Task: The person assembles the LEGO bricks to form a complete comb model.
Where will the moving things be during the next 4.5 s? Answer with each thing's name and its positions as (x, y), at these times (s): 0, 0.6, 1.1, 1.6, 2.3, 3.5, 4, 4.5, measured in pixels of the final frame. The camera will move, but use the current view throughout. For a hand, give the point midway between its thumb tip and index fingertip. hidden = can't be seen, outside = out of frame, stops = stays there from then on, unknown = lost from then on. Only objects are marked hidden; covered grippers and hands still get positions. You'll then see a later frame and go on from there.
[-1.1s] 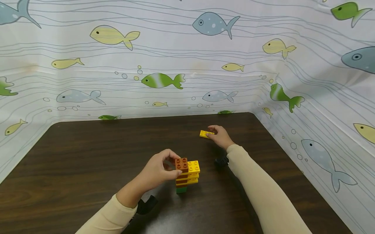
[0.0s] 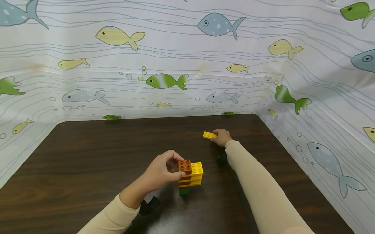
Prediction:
flat yellow LEGO plate: (210, 136) (210, 135) (209, 131) (206, 131) (204, 140) (191, 162) stops
right hand: (210, 136) (210, 137) (209, 133) (205, 133) (202, 143) (190, 164) stops

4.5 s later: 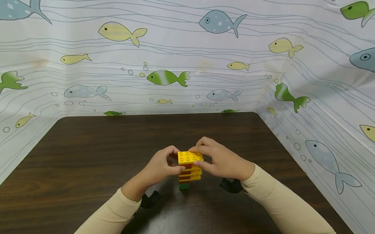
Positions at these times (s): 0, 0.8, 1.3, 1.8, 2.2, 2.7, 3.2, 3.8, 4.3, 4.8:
left hand: (180, 165) (180, 164) (180, 160) (180, 160) (180, 161) (180, 160) (179, 156) (176, 171) (179, 173) (180, 174)
right hand: (190, 161) (190, 161) (191, 161) (190, 160) (191, 161) (191, 161) (194, 157) (196, 167) (194, 172) (194, 171)

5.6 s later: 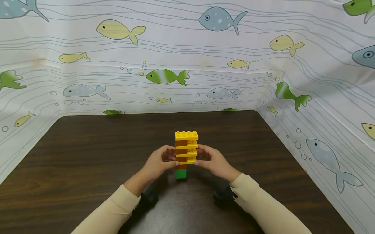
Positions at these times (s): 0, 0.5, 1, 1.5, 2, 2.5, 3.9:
flat yellow LEGO plate: (186, 135) (184, 128) (182, 122) (181, 121) (180, 122) (180, 123) (180, 129)
brown, yellow and green LEGO comb model: (185, 154) (183, 148) (181, 142) (180, 140) (179, 140) (179, 141) (179, 143)
left hand: (175, 158) (173, 150) (171, 144) stops
right hand: (190, 155) (189, 148) (187, 143) (187, 140) (186, 140) (185, 140) (184, 142)

